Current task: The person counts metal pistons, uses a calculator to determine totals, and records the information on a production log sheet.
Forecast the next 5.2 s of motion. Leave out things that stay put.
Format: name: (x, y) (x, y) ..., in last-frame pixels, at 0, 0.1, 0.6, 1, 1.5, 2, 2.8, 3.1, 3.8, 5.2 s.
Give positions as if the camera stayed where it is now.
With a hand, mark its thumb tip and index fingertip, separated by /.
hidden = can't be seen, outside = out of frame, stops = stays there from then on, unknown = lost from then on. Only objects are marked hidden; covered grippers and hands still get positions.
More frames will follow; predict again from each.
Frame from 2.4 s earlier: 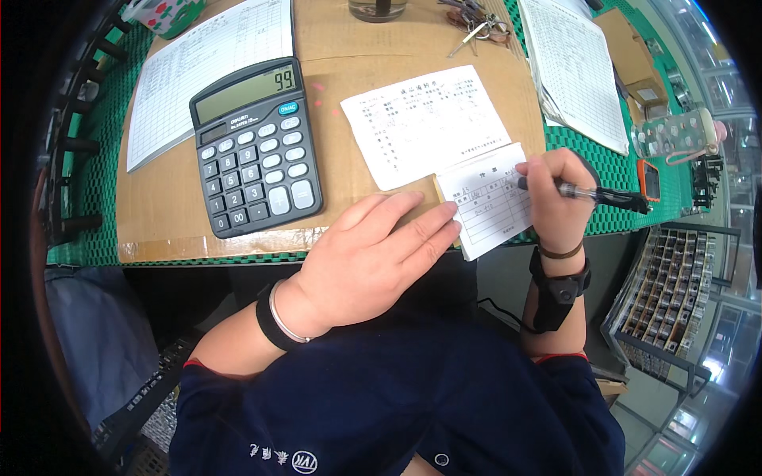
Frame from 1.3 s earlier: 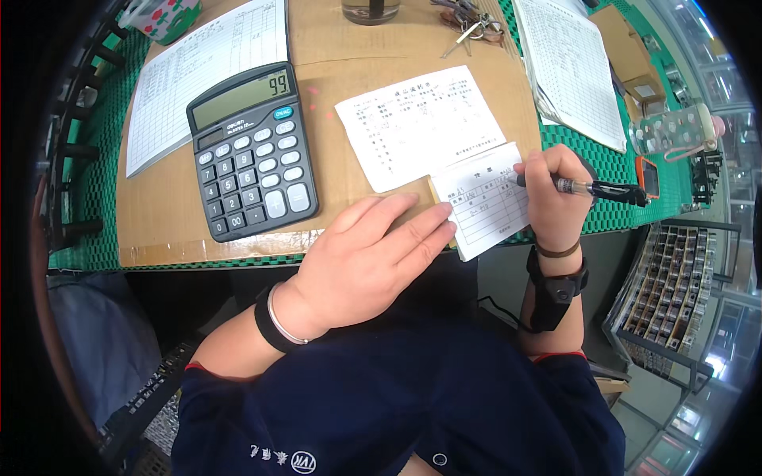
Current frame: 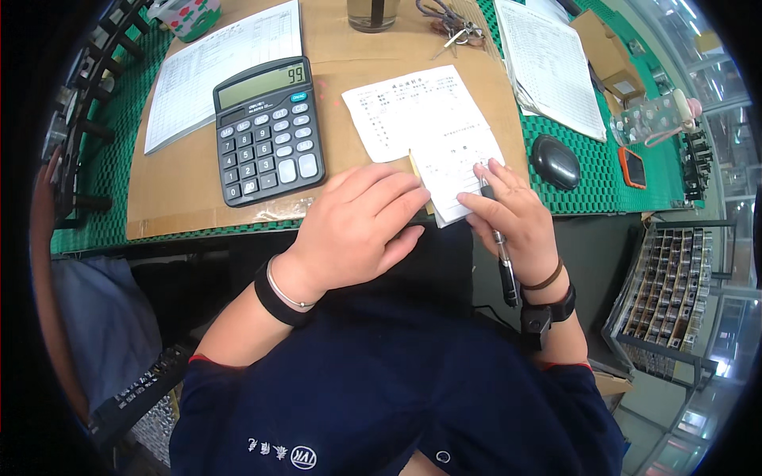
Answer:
black gel pen: (499, 242) (494, 243) (485, 251) (498, 241) (506, 226) (509, 145) (501, 167) (498, 168) (502, 164) (509, 174)
white paper form slip: (458, 175) (456, 173) (446, 177) (443, 174) (440, 158) (461, 59) (430, 97) stops
left hand: (406, 228)/(422, 197) (407, 227)/(421, 194) (405, 228)/(418, 188) (405, 229)/(419, 189) (414, 242)/(420, 200) (421, 235)/(425, 201) (422, 249)/(419, 220) (424, 252)/(421, 220) unknown
right hand: (471, 216)/(463, 195) (468, 213)/(460, 195) (457, 219)/(455, 211) (456, 213)/(460, 204) (470, 184)/(476, 175) (483, 100)/(486, 87) (438, 145)/(459, 165) (439, 146)/(460, 165) (444, 142)/(464, 164) (455, 149)/(472, 172)

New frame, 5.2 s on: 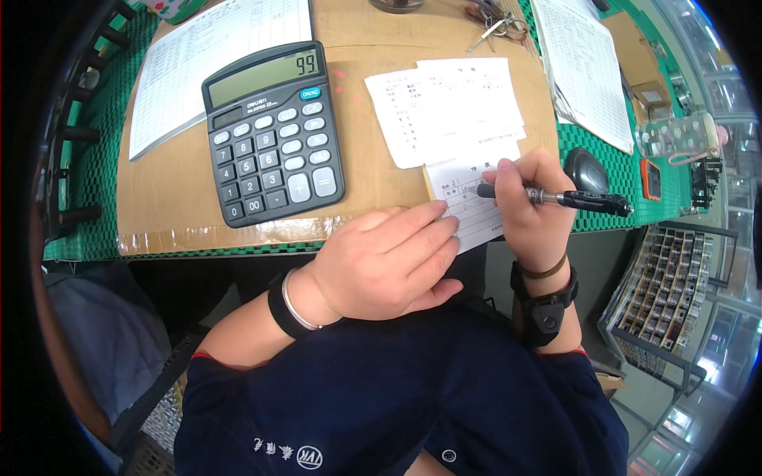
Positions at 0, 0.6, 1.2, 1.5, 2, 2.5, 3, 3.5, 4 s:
black gel pen: (549, 198) (552, 195) (565, 186) (584, 182) (583, 183) (579, 185) (577, 184) (584, 185) (576, 201)
right hand: (493, 163)/(509, 189) (496, 162)/(514, 189) (519, 154)/(523, 180) (558, 141)/(542, 149) (530, 142)/(535, 166) (523, 147)/(537, 177) (524, 144)/(538, 174) (534, 148)/(540, 174) (519, 158)/(530, 184)

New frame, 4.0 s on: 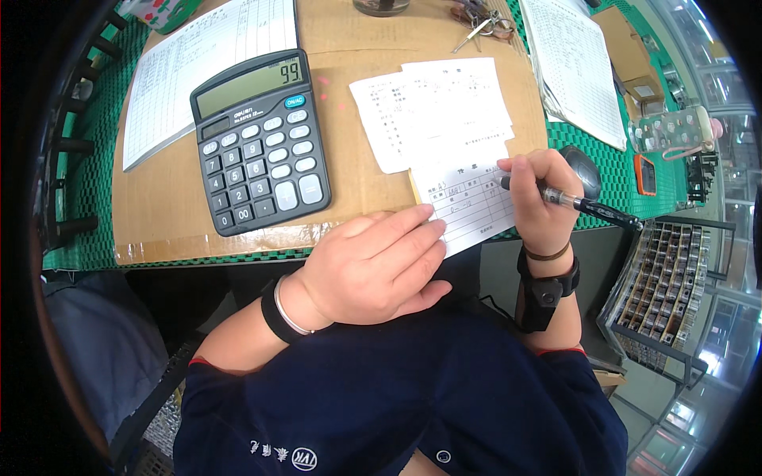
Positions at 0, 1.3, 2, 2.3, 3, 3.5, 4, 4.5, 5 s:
black gel pen: (566, 200) (558, 195) (564, 192) (567, 188) (566, 191) (571, 185) (505, 261) (499, 263) (507, 262)
right hand: (506, 159)/(519, 184) (499, 158)/(513, 184) (506, 153)/(523, 182) (507, 153)/(523, 183) (507, 153)/(527, 182) (519, 148)/(527, 171) (466, 244)/(469, 212) (457, 248)/(465, 210) (464, 236)/(467, 210)

